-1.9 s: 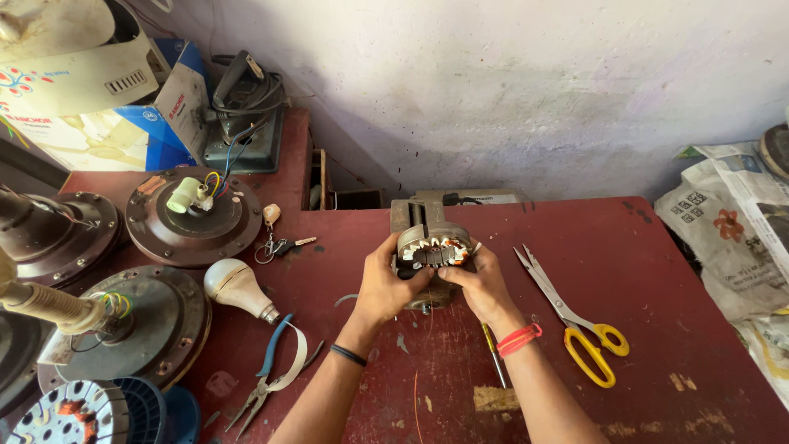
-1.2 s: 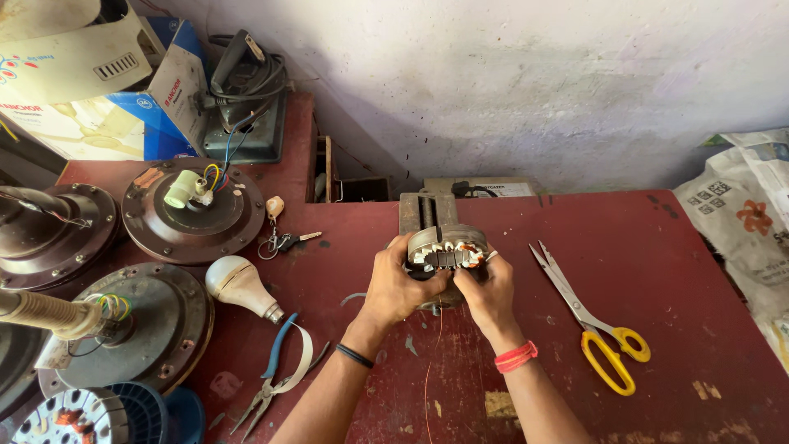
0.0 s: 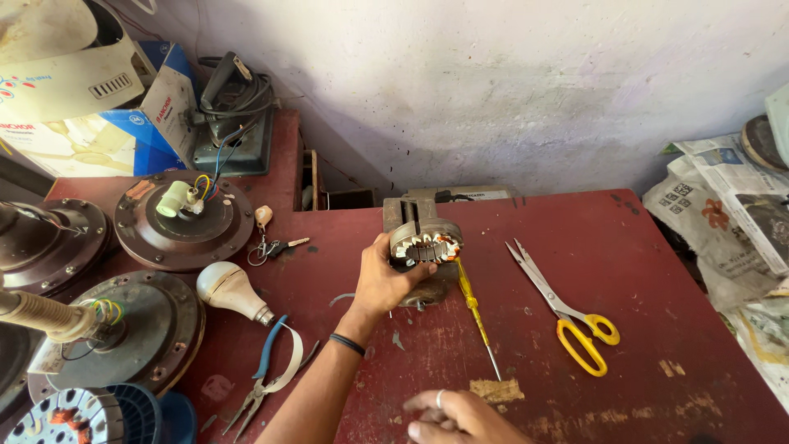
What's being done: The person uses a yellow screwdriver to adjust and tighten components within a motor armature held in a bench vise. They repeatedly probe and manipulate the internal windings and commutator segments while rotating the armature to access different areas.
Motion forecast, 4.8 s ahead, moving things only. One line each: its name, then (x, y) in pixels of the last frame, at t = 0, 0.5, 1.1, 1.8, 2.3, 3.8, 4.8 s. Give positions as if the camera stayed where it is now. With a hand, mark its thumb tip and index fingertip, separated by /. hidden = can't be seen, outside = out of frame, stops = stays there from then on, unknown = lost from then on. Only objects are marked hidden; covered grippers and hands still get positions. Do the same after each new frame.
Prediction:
thin copper wire: (429, 385) (447, 420) (433, 330) (414, 305) (415, 280) (430, 269) (421, 259)
left hand: (435, 270)/(417, 233) (433, 270)/(414, 235) (426, 343)/(417, 331) (415, 337)/(422, 349) (403, 275)/(420, 283) (427, 271)/(440, 285) (418, 261)/(433, 281)
right hand: (419, 428)/(415, 409) (464, 406)/(439, 369) (441, 301)/(436, 278) (418, 285)/(418, 272) (429, 283)/(426, 275) (443, 274)/(424, 244) (442, 271)/(431, 249)

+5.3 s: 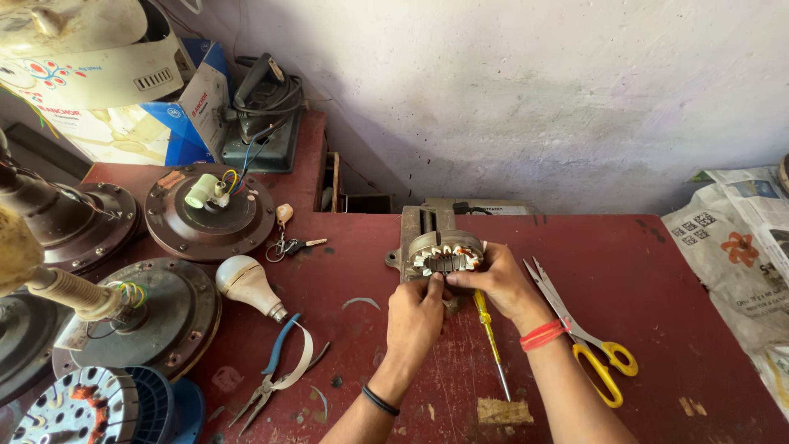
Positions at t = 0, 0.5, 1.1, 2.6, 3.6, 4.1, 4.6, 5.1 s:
thin copper wire: (440, 274) (441, 274) (431, 297) (439, 363) (438, 364) (436, 367) (435, 369) (444, 367)
left hand: (437, 274)/(449, 297) (436, 273)/(445, 298) (432, 282)/(421, 277) (427, 280)/(437, 240) (436, 250)/(458, 241) (432, 248)/(458, 240) (440, 241)/(464, 237) (438, 251)/(451, 243)

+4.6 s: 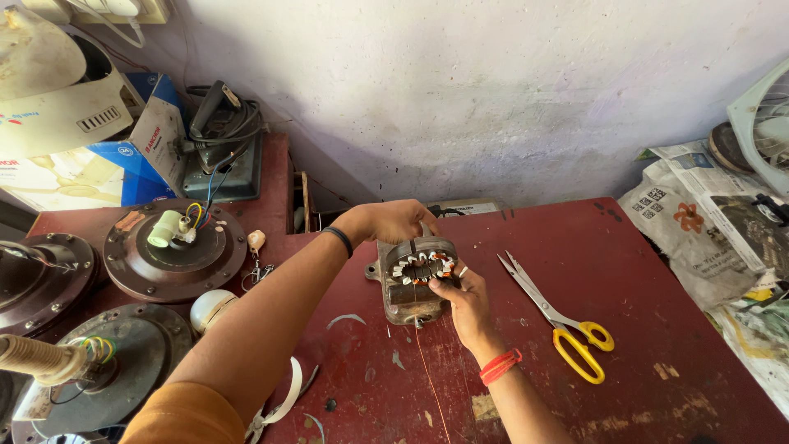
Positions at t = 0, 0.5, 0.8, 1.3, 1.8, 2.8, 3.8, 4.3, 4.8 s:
thin copper wire: (430, 376) (438, 373) (443, 369) (436, 369) (442, 366) (432, 378) (428, 393) stops
left hand: (418, 248)/(442, 241) (418, 259)/(430, 249) (417, 255)/(430, 245) (400, 256)/(408, 238) (430, 289)/(421, 258) (433, 289)/(417, 259) (425, 288)/(414, 253) (427, 285)/(416, 260) (422, 287)/(416, 263)
right hand: (432, 282)/(429, 262) (433, 283)/(434, 260) (434, 283)/(436, 260) (433, 285)/(435, 262) (435, 284)/(435, 262) (446, 442)/outside (454, 302)/(474, 261) (436, 280)/(442, 250) (438, 283)/(444, 249)

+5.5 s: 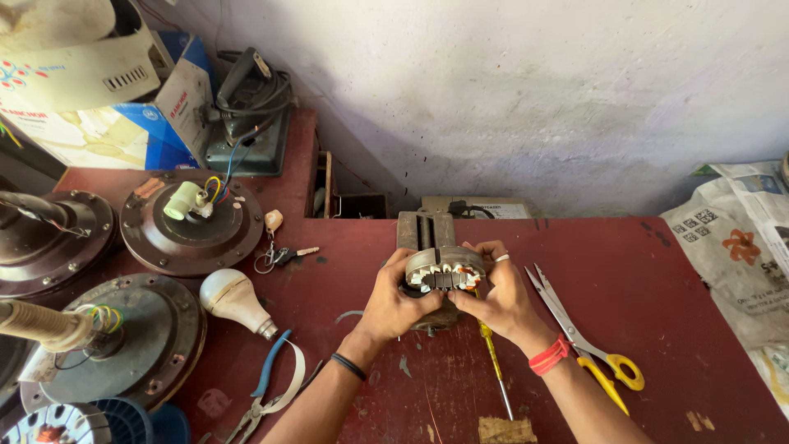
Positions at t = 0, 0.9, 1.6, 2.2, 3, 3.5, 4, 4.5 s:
thin copper wire: (430, 407) (438, 355) (430, 313) (438, 297) (413, 376) (433, 389) (420, 395) (410, 402)
left hand: (439, 294)/(435, 269) (444, 429)/(462, 438) (415, 309)/(429, 328) (432, 292)/(425, 319) (381, 262)/(408, 255) (407, 234)/(432, 263) (413, 237)/(426, 246) (409, 245)/(424, 257)
right hand: (451, 296)/(471, 256) (437, 325)/(435, 304) (446, 311)/(445, 305) (451, 297)/(455, 293) (431, 312)/(429, 310) (437, 295)/(441, 293) (433, 303)/(435, 306) (426, 311)/(428, 317)

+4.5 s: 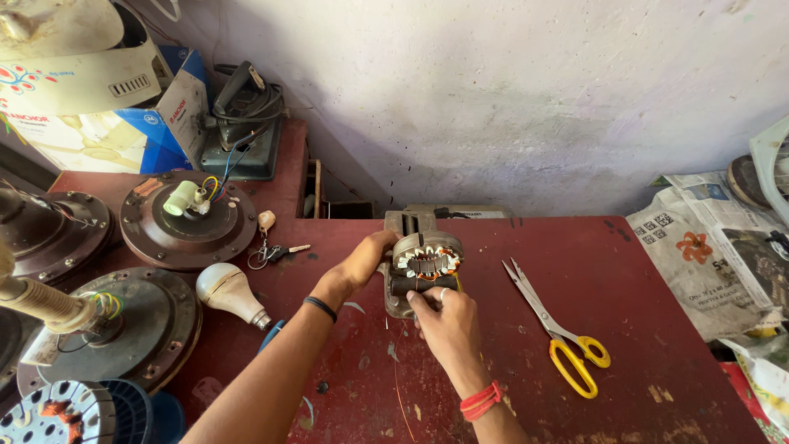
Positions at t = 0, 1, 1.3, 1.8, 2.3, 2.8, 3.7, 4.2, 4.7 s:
thin copper wire: (397, 382) (402, 368) (396, 372) (403, 388) (396, 365) (388, 387) stops
left hand: (395, 236)/(410, 247) (427, 284)/(422, 249) (431, 285)/(423, 248) (433, 284)/(420, 237) (429, 282)/(418, 245) stops
right hand: (411, 294)/(414, 301) (424, 305)/(424, 308) (400, 340)/(398, 342) (407, 348)/(406, 352) (392, 389)/(395, 399) (450, 275)/(467, 239) (439, 276)/(450, 255) (435, 280)/(451, 231) (436, 278)/(450, 244)

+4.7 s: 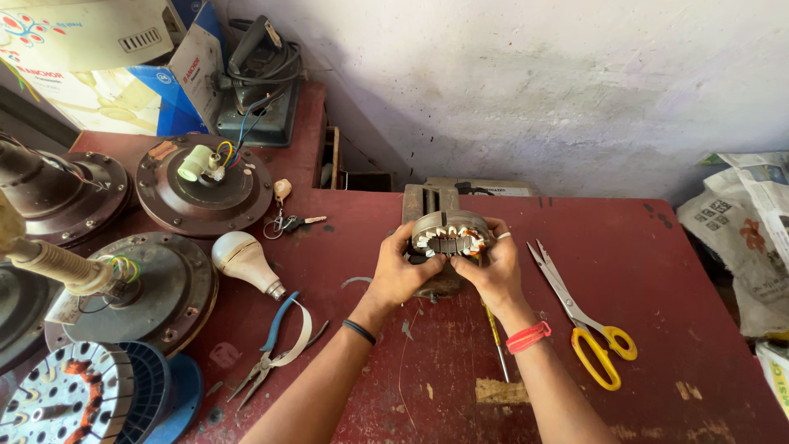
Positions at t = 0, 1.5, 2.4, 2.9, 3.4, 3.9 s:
thin copper wire: (401, 370) (411, 400) (415, 386) (381, 329) (382, 306) (420, 300)
left hand: (443, 259)/(440, 230) (443, 336)/(415, 294) (418, 408)/(416, 434) (390, 360)/(395, 387) (374, 311)/(387, 324) (411, 306)/(422, 328)
right hand: (454, 260)/(472, 226) (453, 265)/(475, 230) (448, 265)/(471, 231) (450, 266)/(471, 233) (455, 267)/(496, 238) (430, 290)/(433, 272)

